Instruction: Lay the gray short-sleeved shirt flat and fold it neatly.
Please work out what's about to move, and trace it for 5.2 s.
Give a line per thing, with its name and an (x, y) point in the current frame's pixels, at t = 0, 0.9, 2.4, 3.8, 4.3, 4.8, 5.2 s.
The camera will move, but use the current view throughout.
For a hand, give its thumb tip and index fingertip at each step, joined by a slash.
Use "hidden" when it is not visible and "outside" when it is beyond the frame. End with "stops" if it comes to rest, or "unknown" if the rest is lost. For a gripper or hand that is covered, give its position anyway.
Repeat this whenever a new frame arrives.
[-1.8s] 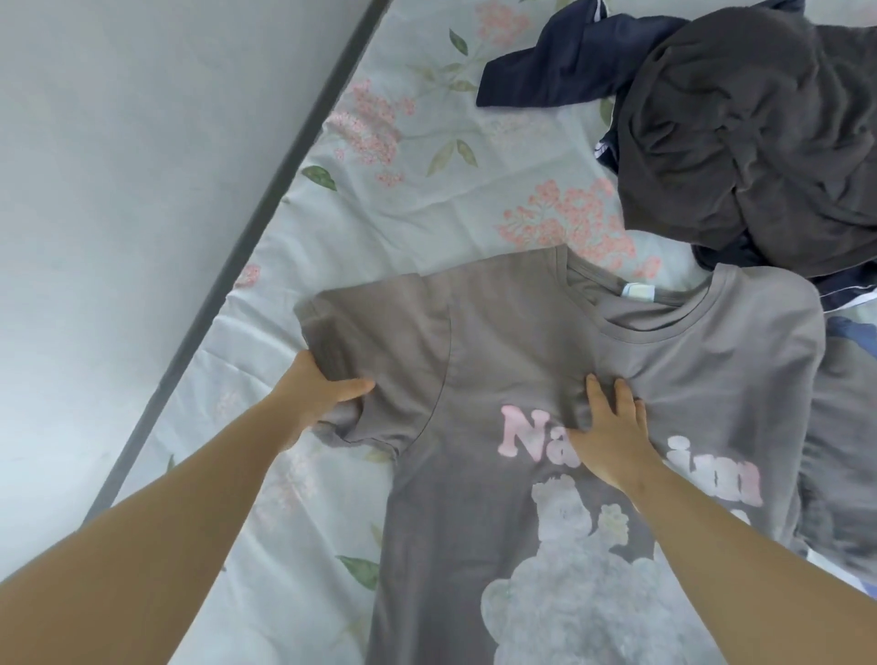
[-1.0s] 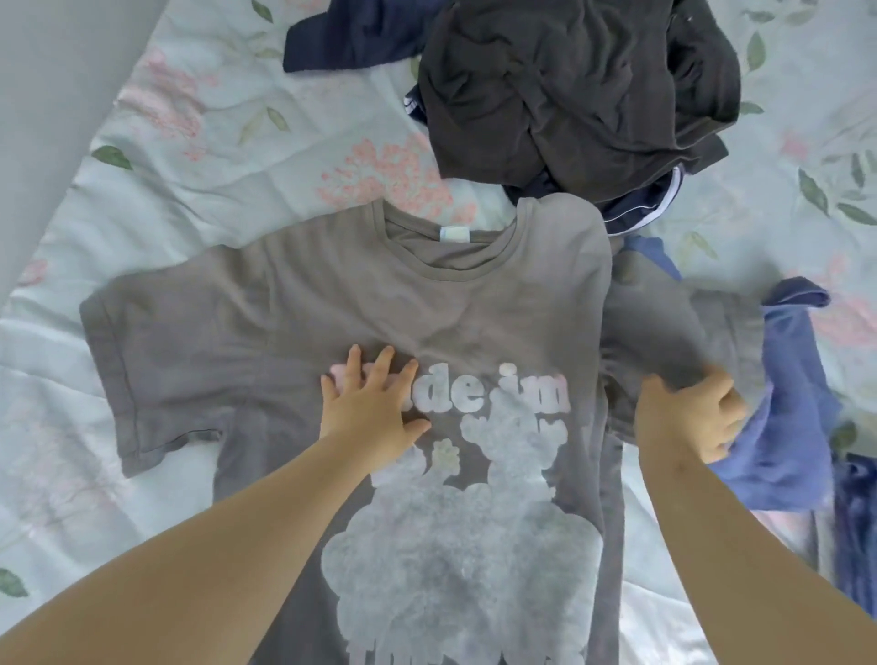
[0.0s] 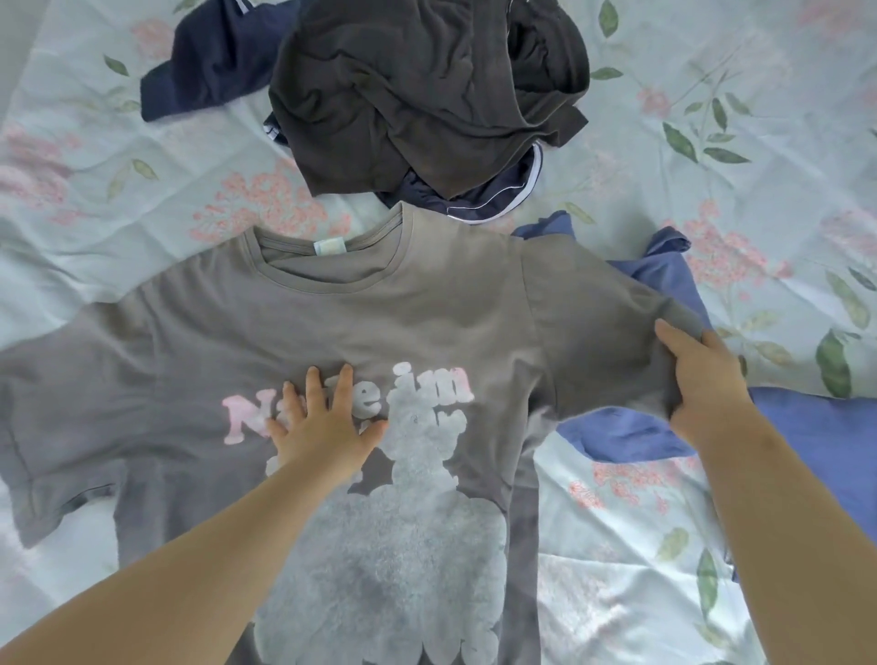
gray printed T-shirt: (349, 473) (350, 486) (358, 475) (329, 485) (332, 482) (351, 489) (383, 485)
left hand: (384, 411)/(343, 361) (393, 370)/(355, 328) (395, 323)/(365, 320) (46, 433)/(40, 459) (238, 387)/(220, 343) (313, 412)/(304, 367) (439, 343)/(463, 329)
right hand: (654, 321)/(653, 320) (509, 425)/(515, 388) (499, 309)/(510, 278) (262, 449)/(264, 388) (344, 400)/(335, 370) (517, 406)/(545, 376) (549, 404)/(546, 407)

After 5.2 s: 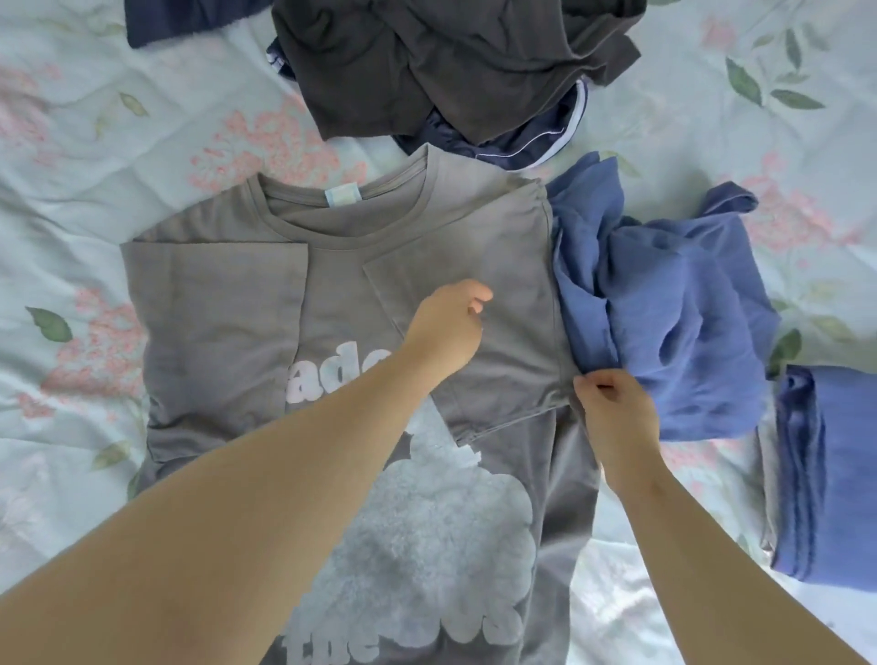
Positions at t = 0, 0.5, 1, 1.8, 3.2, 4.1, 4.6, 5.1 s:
gray printed T-shirt: (397, 459) (411, 469) (300, 456) (263, 516) (256, 540) (252, 582) (254, 584) (259, 560)
left hand: (460, 310)/(486, 295) (531, 296)/(511, 292) (305, 243)/(321, 246) (217, 443)/(205, 425) outside outside outside outside
right hand: (578, 378)/(575, 381) (523, 399)/(533, 392) (343, 448)/(311, 427) outside/(278, 663) outside outside outside outside

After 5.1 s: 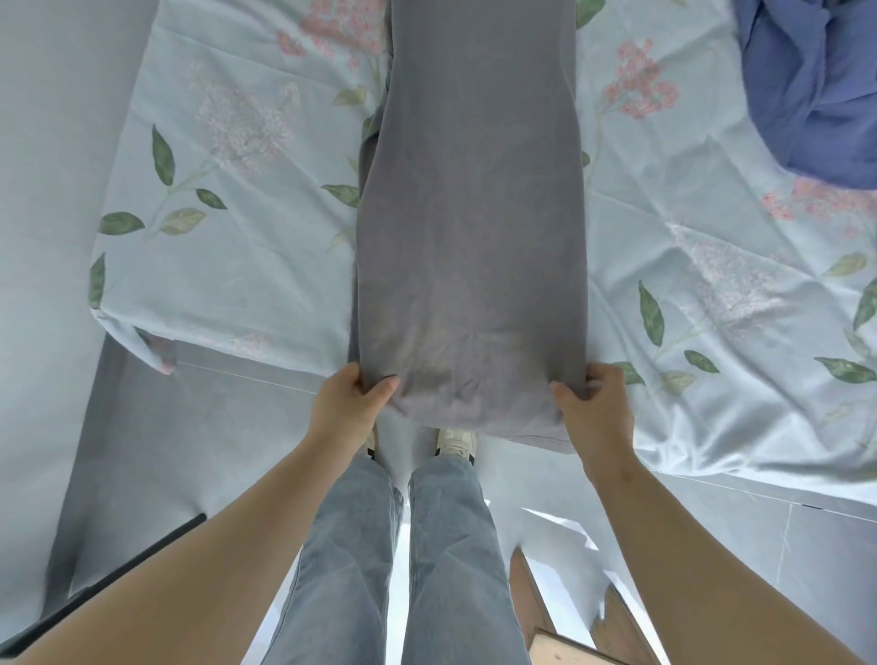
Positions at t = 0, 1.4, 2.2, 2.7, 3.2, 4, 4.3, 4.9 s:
gray printed T-shirt: (477, 185) (470, 237) (446, 333) (492, 108) (476, 167) (477, 156) (481, 143) (482, 143)
left hand: (388, 376)/(372, 390) (341, 424)/(342, 429) (244, 408)/(238, 352) (367, 34)/(365, 29) (380, 119)/(389, 122) (381, 106)/(365, 130) (397, 99)/(365, 84) (390, 84)/(387, 87)
right hand: (554, 381)/(573, 378) (563, 430)/(558, 434) (594, 508)/(581, 511) (644, 68)/(672, 34) (596, 133)/(611, 132) (590, 112)/(607, 129) (596, 107)/(616, 89) (585, 72)/(589, 82)

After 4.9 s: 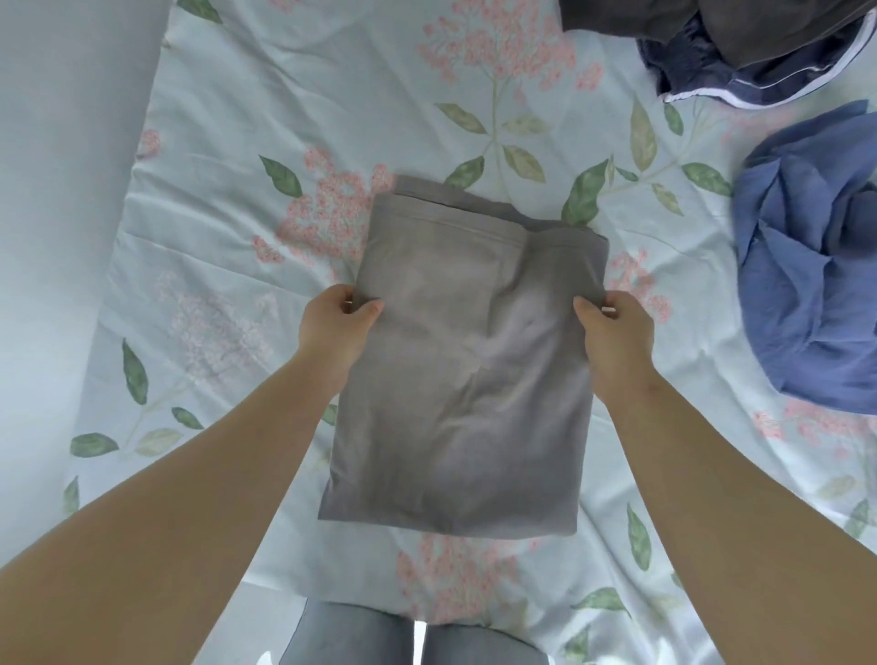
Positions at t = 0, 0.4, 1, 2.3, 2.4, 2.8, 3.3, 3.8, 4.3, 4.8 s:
gray printed T-shirt: (469, 363) (468, 362) (468, 363) (490, 355) (499, 331) (466, 465) (467, 458) (460, 454) (495, 541) outside
left hand: (372, 298)/(369, 300) (400, 358)/(376, 351) (350, 476)/(340, 495) (358, 274)/(366, 266) (355, 279)/(357, 270) (375, 484)/(358, 473) (352, 387)/(357, 402) (390, 417)/(357, 404) (408, 492)/(394, 467) outside/(732, 651)
right hand: (576, 296)/(580, 297) (545, 363)/(557, 369) (549, 502)/(550, 518) (655, 354)/(642, 322) (684, 360)/(673, 324) (550, 530)/(552, 516) (584, 422)/(595, 463) (542, 431)/(561, 446) (616, 510)/(607, 509) outside

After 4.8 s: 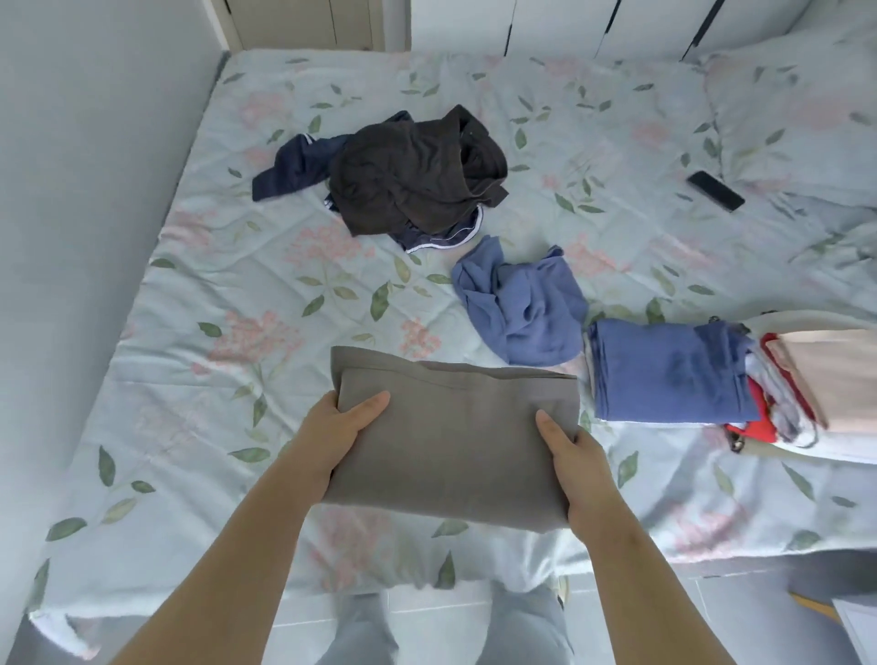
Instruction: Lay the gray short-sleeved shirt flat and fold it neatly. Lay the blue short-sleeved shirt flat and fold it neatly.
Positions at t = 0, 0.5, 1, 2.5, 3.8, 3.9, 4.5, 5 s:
gray printed T-shirt: (455, 439) outside outside outside stops
blue embroidered short-sleeved shirt: (521, 304) (521, 304) (521, 304) (519, 301) (613, 320) (608, 329) (549, 301) (567, 311)
left hand: (387, 391)/(377, 393) (612, 384)/(583, 392) (666, 339)/(627, 340) (528, 338)/(515, 312) (599, 210)/(610, 212) (580, 205)/(604, 224) unknown
right hand: (536, 410)/(533, 423) (744, 408)/(737, 418) (777, 361)/(772, 368) (624, 371)/(625, 336) (644, 148)/(636, 137) (642, 170)/(648, 146) (669, 185)/(645, 197) (643, 187)/(625, 185)

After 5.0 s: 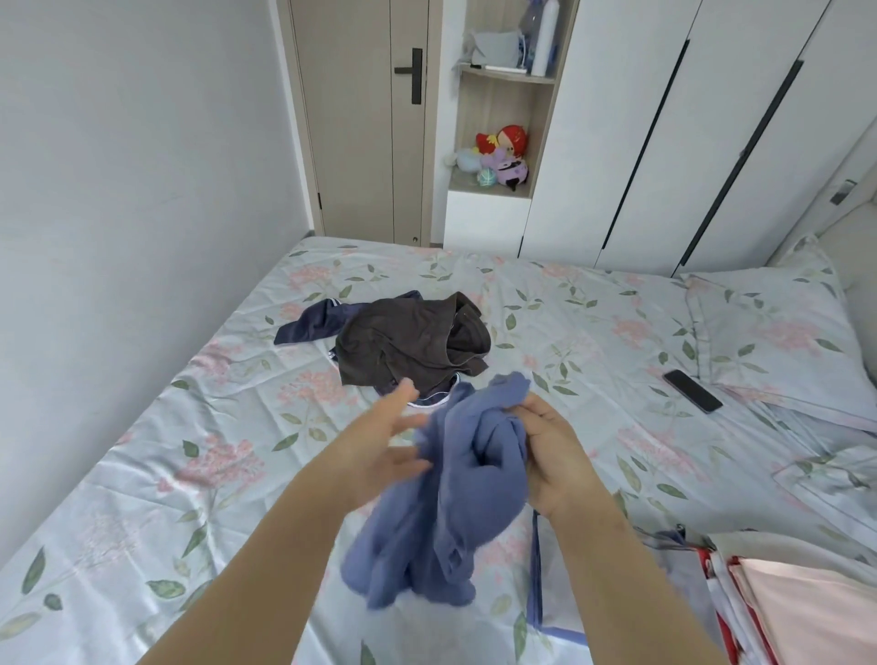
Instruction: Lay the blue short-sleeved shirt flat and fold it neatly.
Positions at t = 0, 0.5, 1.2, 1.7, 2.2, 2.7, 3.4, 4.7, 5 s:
blue embroidered short-sleeved shirt: (445, 494) (457, 481) (472, 413) (478, 390) (446, 386) (435, 392) (464, 432) (396, 424) (401, 429)
left hand: (408, 380)/(424, 395) (395, 384)/(391, 405) (351, 184)/(356, 206) (458, 232)/(449, 251) (465, 262)/(463, 220) (439, 219)/(433, 240) (435, 322)/(443, 317) (320, 298)/(313, 293) (250, 286)/(254, 297)
right hand: (501, 399)/(487, 394) (535, 387)/(530, 376) (551, 196)/(551, 184) (493, 283)/(499, 270) (503, 225)/(495, 227) (508, 282)/(496, 288) (509, 301)/(487, 297) (587, 333)/(567, 319) (551, 322)/(552, 336)

